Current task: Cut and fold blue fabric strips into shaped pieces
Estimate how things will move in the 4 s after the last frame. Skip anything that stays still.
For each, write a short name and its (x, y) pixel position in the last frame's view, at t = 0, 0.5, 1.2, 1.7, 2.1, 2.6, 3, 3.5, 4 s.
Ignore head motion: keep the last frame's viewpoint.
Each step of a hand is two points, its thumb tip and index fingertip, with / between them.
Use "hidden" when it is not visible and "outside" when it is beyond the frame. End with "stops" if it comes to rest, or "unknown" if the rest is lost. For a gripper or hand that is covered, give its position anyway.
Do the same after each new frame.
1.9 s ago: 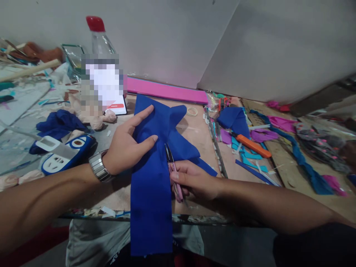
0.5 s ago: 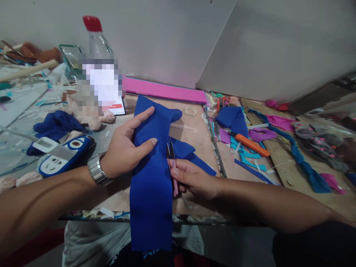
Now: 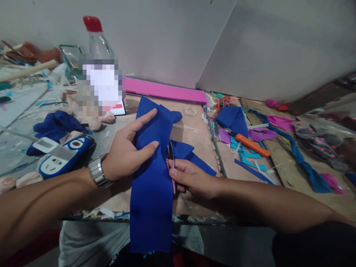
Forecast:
long blue fabric strip: (153, 168) (153, 168) (150, 168) (153, 165) (152, 162) (153, 160) (156, 159) (155, 157) (156, 156)
pink-handled thread snips: (172, 168) (172, 166) (176, 162) (182, 159) (184, 164) (180, 174) (175, 162) (178, 172) (177, 167)
left hand: (160, 143)/(158, 109) (161, 143)/(159, 110) (158, 131)/(156, 118) (155, 131)/(154, 116) (152, 128)/(150, 109) (148, 130)/(151, 105) (150, 132)/(148, 101) (149, 133)/(147, 96) (149, 132)/(143, 93)
right hand: (167, 169)/(167, 179) (166, 167)/(168, 177) (172, 161)/(171, 170) (180, 165)/(174, 168) (180, 177)/(173, 172) (178, 195)/(171, 186) (174, 172)/(171, 181) (176, 171)/(179, 185) (173, 164)/(177, 181)

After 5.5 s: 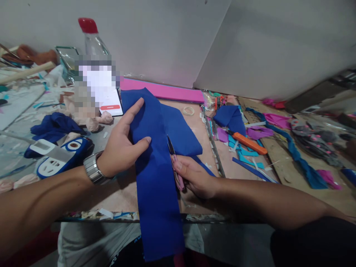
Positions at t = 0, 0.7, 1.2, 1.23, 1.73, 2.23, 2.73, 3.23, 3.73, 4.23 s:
left hand: (152, 139)/(147, 99) (152, 139)/(146, 99) (154, 140)/(148, 100) (154, 140)/(148, 100) (156, 142)/(150, 102) (151, 127)/(139, 91) (155, 132)/(152, 110) (158, 137)/(153, 107) (159, 140)/(154, 109) (159, 139)/(154, 109)

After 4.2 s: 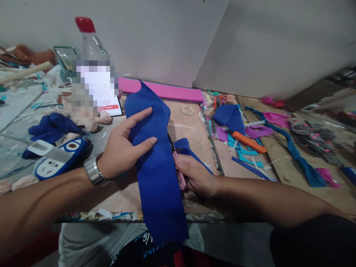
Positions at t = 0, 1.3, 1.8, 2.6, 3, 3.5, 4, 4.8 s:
left hand: (158, 138)/(153, 109) (160, 142)/(155, 111) (150, 124)/(140, 94) (158, 135)/(155, 112) (160, 138)/(157, 115) (160, 138)/(156, 112) (162, 143)/(157, 113) (163, 144)/(157, 115)

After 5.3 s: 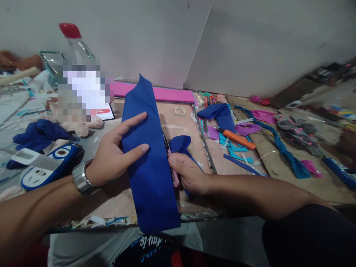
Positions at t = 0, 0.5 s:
long blue fabric strip: (150, 159) (143, 154)
left hand: (150, 144)/(144, 114) (144, 130)/(125, 98)

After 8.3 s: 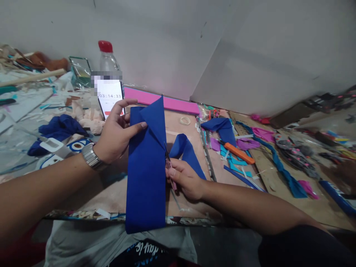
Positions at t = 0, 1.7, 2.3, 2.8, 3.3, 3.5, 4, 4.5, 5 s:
long blue fabric strip: (147, 165) (149, 171) (140, 165) (137, 166) (137, 170) (136, 172) (134, 177) (134, 173) (135, 172)
pink-handled thread snips: (170, 169) (168, 171) (164, 167) (161, 176) (165, 189) (168, 175) (166, 165) (175, 172) (161, 177)
left hand: (150, 125)/(138, 102) (146, 128)/(156, 95) (139, 124)/(152, 115) (138, 120)/(141, 110) unknown
right hand: (167, 169)/(167, 177) (165, 174)/(167, 183) (163, 171)/(166, 182) (162, 195)/(167, 196) (166, 206)/(169, 204) (165, 186)/(168, 191) (161, 167)/(159, 177) (171, 181)/(171, 184) (165, 181)/(169, 195)

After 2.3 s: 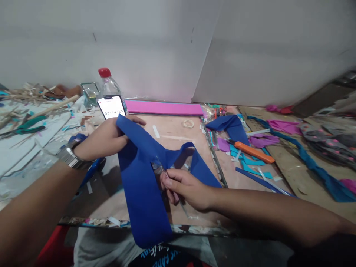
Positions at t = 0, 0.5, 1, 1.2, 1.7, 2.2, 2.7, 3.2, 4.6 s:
long blue fabric strip: (140, 174) (138, 176) (138, 180) (139, 182) (136, 186) (134, 183) (134, 182) (137, 182) (139, 181)
pink-handled thread snips: (165, 175) (161, 185) (166, 197) (167, 183) (167, 173) (173, 180) (162, 185) stops
left hand: (137, 136)/(148, 126) (136, 132)/(139, 122) unknown
right hand: (162, 179)/(168, 190) (161, 203)/(170, 204) (165, 215)/(172, 213) (163, 194)/(169, 199) (161, 175)/(162, 184) (168, 189)/(171, 192) (163, 189)/(171, 203) (161, 194)/(170, 206) (160, 187)/(167, 201)

